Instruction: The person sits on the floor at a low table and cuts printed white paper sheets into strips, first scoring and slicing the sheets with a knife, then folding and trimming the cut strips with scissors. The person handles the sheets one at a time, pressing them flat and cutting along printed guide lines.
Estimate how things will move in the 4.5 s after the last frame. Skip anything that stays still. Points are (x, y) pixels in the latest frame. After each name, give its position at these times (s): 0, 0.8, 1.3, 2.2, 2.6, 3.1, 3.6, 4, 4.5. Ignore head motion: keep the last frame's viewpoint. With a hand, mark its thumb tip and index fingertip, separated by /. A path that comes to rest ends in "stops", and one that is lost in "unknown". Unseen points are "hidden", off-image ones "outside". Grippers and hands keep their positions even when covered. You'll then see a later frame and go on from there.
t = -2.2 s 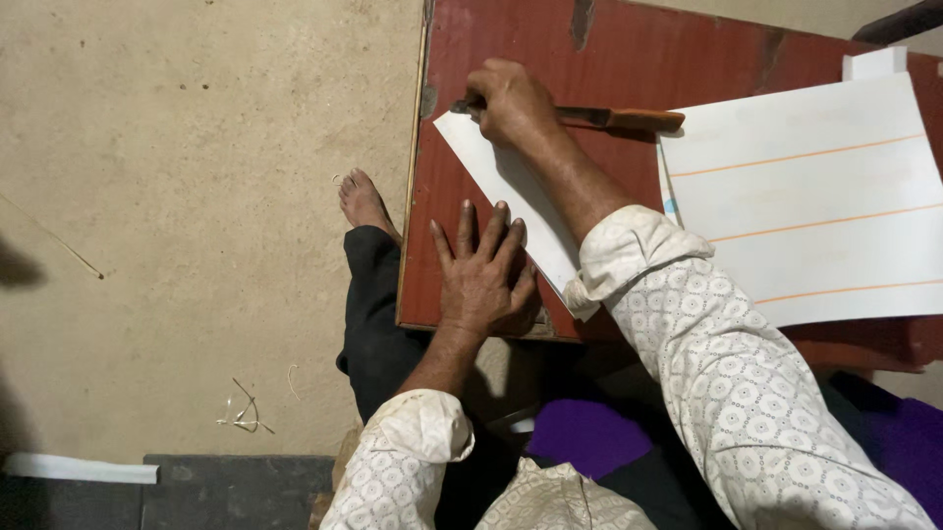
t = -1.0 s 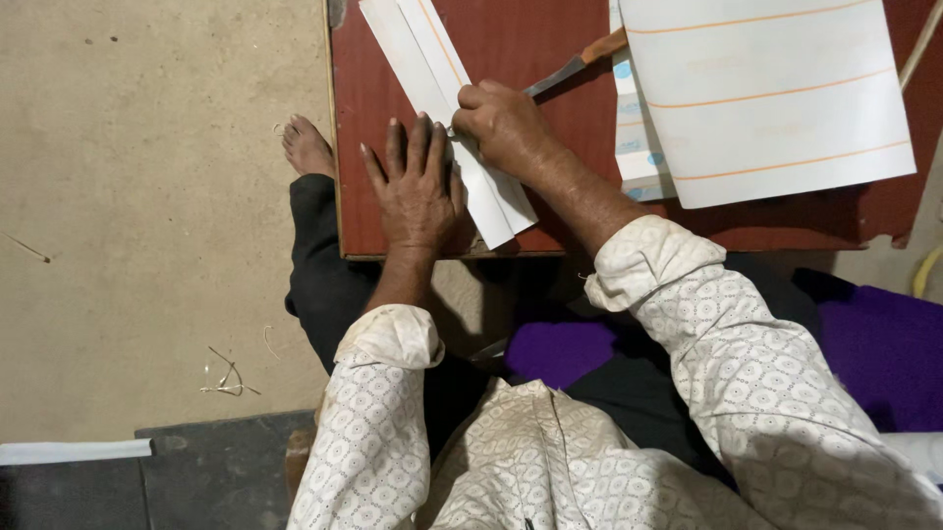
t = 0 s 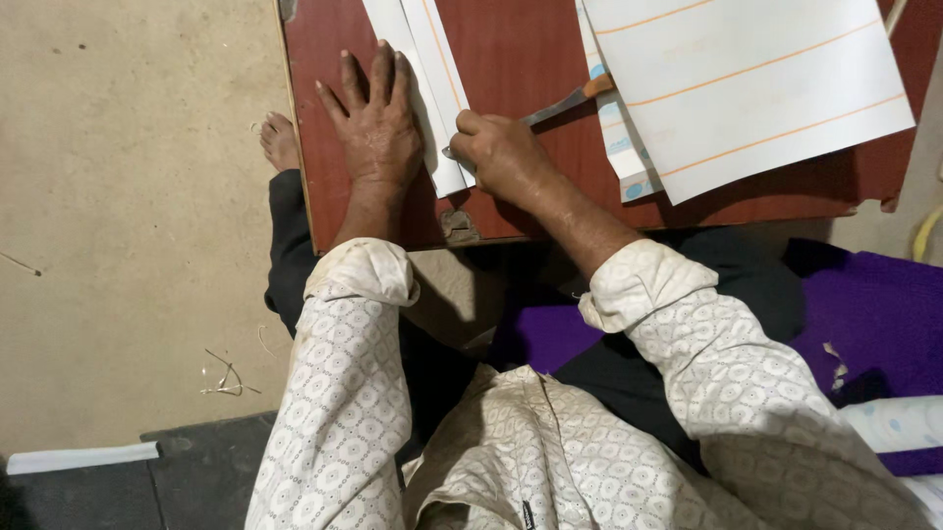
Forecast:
folded white paper strip: (427, 71) (414, 68) (416, 161) (509, 335) (502, 307) (429, 178) (432, 110) (437, 105) (421, 113)
knife with wooden handle: (548, 112) (555, 172) (579, 178) (590, 155) stops
left hand: (403, 107)/(396, 53) (401, 127)/(400, 80) (424, 265)/(425, 193) (492, 342)/(487, 317) (477, 308)/(467, 280) (361, 114)/(312, 81) (428, 148)/(393, 95) (393, 101)/(384, 70) (381, 91)/(389, 39)
right hand: (466, 155)/(463, 154) (504, 239)/(489, 229) (545, 246)/(539, 232) (517, 338)/(510, 319) (514, 318)/(504, 289) (476, 223)/(478, 206) (456, 142)/(462, 90) (456, 136)/(459, 77) (464, 154)/(439, 81)

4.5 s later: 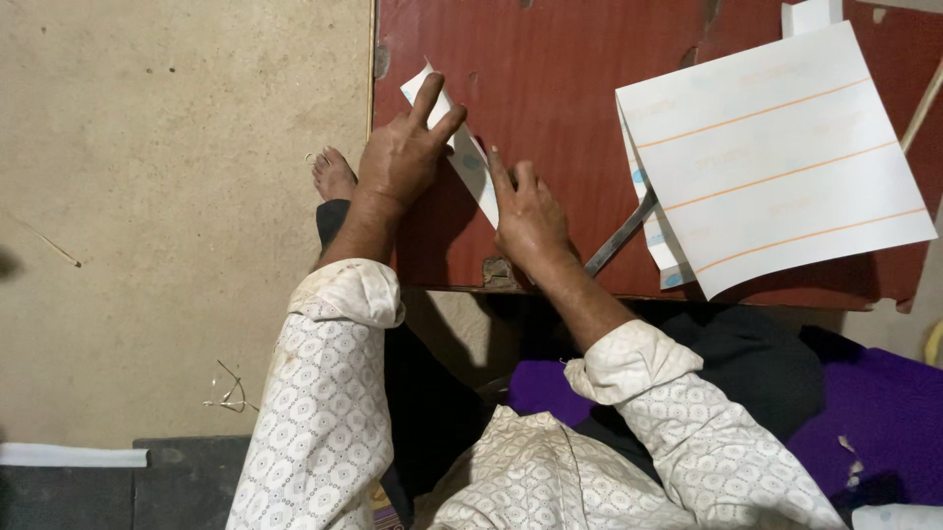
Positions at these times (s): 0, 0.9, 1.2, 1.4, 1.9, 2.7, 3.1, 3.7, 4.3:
folded white paper strip: (476, 174) (491, 178) (497, 183) (494, 182) (481, 183) (473, 186) stops
left hand: (443, 150)/(460, 109) (443, 144)/(451, 119) (443, 154)/(455, 96) (440, 153)/(466, 96) (443, 150)/(471, 116) (437, 162)/(427, 105) (451, 166)/(428, 117) stops
right hand: (508, 214)/(497, 149) (507, 213)/(498, 172) (512, 200)/(509, 155) (512, 198)/(509, 149) (510, 203)/(500, 160) (474, 225)/(467, 183) (479, 216)/(470, 180) (451, 162)/(441, 120) (446, 146)/(432, 109)

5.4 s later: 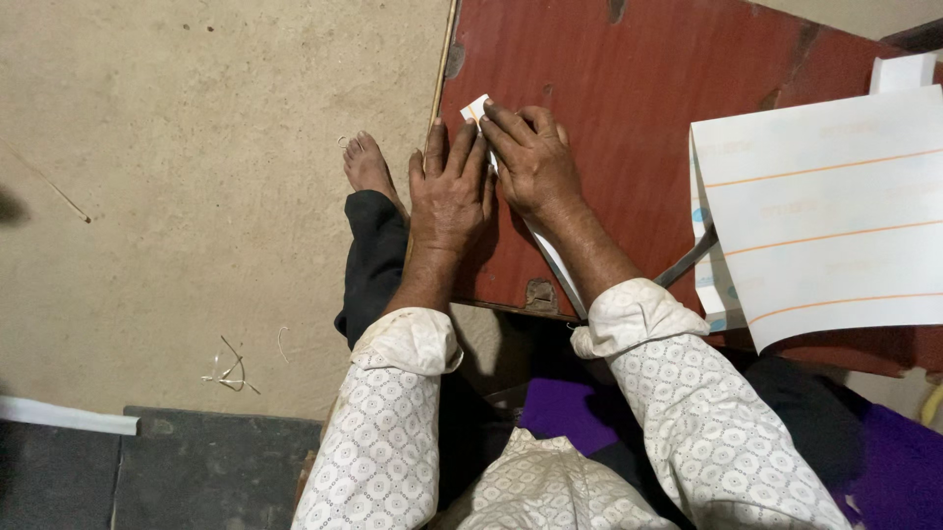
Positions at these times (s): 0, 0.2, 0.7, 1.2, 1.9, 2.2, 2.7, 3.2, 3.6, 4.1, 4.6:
folded white paper strip: (525, 212) (521, 210) (521, 212) (525, 214) (540, 208) (539, 208) (535, 209) (531, 209) (529, 216) (531, 227) (534, 230)
left hand: (489, 171)/(477, 132) (487, 174)/(478, 133) (487, 178)/(478, 135) (484, 178)/(477, 136) (485, 171)/(488, 127) (483, 170)/(487, 126) (480, 167)/(484, 132) (467, 170)/(475, 136) (473, 176)/(469, 134) (515, 217)/(476, 134) (537, 252)/(518, 197)
right hand: (496, 151)/(485, 117) (498, 157)/(485, 118) (495, 156)/(484, 115) (495, 154)/(485, 114) (505, 145)/(493, 110) (506, 144)/(493, 110) (502, 148)/(496, 128) (558, 253)/(552, 238) (587, 321)/(585, 307) (584, 339)/(591, 321) (578, 343)/(594, 319)

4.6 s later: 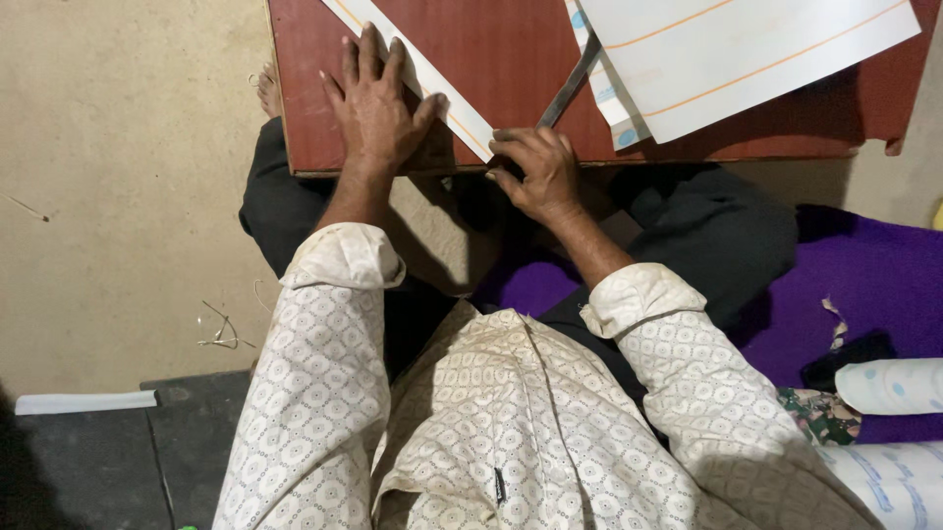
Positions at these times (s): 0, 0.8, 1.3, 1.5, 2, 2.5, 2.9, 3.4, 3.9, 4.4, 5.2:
folded white paper strip: (413, 68) (405, 62) (409, 59) (408, 56) (420, 24) outside outside outside outside outside outside
knife with wooden handle: (569, 87) (569, 87) (573, 75) (572, 88) (571, 38) outside outside outside outside outside outside
large folded white sheet with orange lines: (740, 15) (740, 15) (740, 15) (740, 15) (740, 15) outside outside outside outside outside outside
left hand: (434, 101)/(393, 42) (429, 144)/(398, 37) (443, 135)/(401, 36) (441, 133)/(402, 32) (466, 135)/(412, 11) (523, 102)/outside (539, 94)/outside (530, 96)/outside (515, 89)/outside (511, 90)/outside (484, 78)/outside
right hand: (490, 177)/(495, 145) (482, 199)/(472, 166) (530, 165)/(517, 139) (526, 177)/(517, 157) (479, 105)/(480, 90) outside outside outside outside outside outside

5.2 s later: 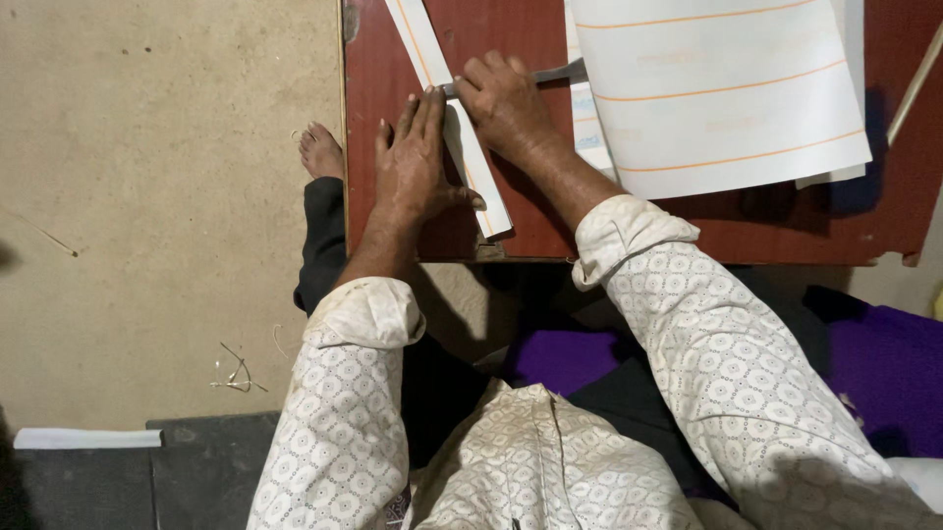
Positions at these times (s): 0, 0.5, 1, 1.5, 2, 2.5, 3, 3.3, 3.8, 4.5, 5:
folded white paper strip: (448, 106) (456, 122) (455, 124) (455, 123) (459, 130) (456, 128) (447, 134) (453, 144) (454, 173) (440, 228) (511, 249)
knife with wooden handle: (553, 74) (569, 121) (585, 187) (566, 162) (572, 164) (585, 208) (665, 208) (676, 319) (546, 318) (653, 147) (669, 186)
large folded white sheet with orange lines: (718, 71) (718, 71) (737, 129) (739, 132) (737, 131) (735, 144) (764, 144) (755, 148) (741, 146) (764, 150) (783, 232)
left hand: (473, 210)/(433, 89) (460, 197)/(444, 96) (477, 200)/(443, 96) (457, 168)/(443, 93) (455, 161)/(441, 92) (455, 162)/(442, 91) (443, 184)/(451, 150) (476, 168)/(410, 117) (438, 198)/(437, 158) (463, 248)/(461, 195) (515, 277)/(499, 240)
right hand: (464, 95)/(463, 85) (491, 153)/(493, 150) (521, 233)/(519, 223) (500, 184)/(494, 173) (499, 199)/(496, 194) (528, 263)/(513, 252) (700, 230)/(700, 218) (809, 275)/(804, 268) (556, 389)/(547, 365) (643, 227)/(672, 218) (605, 281)/(611, 251)

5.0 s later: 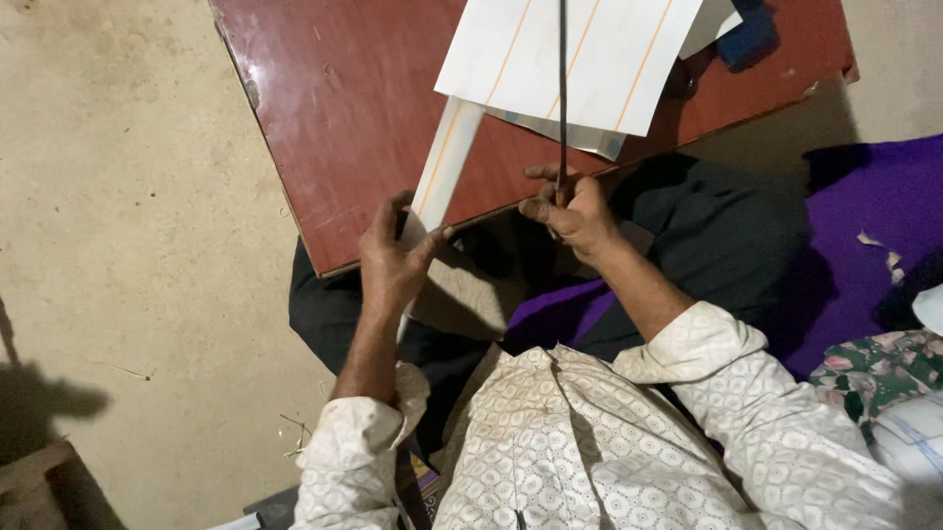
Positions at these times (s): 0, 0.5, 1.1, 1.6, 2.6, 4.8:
folded white paper strip: (429, 206) (399, 229) (414, 209) (382, 274) (370, 254) (359, 190)
knife with wooden handle: (563, 103) (458, 135) stops
left hand: (441, 228)/(417, 204) (380, 205)/(387, 213) (363, 256)/(341, 236) (452, 265)/(451, 254) (394, 264)/(373, 234) (415, 243)/(410, 227)
right hand: (526, 203)/(530, 178) (488, 208)/(490, 173) (525, 242)/(519, 234) (535, 281)/(511, 260) (823, 294)/(828, 294) unknown

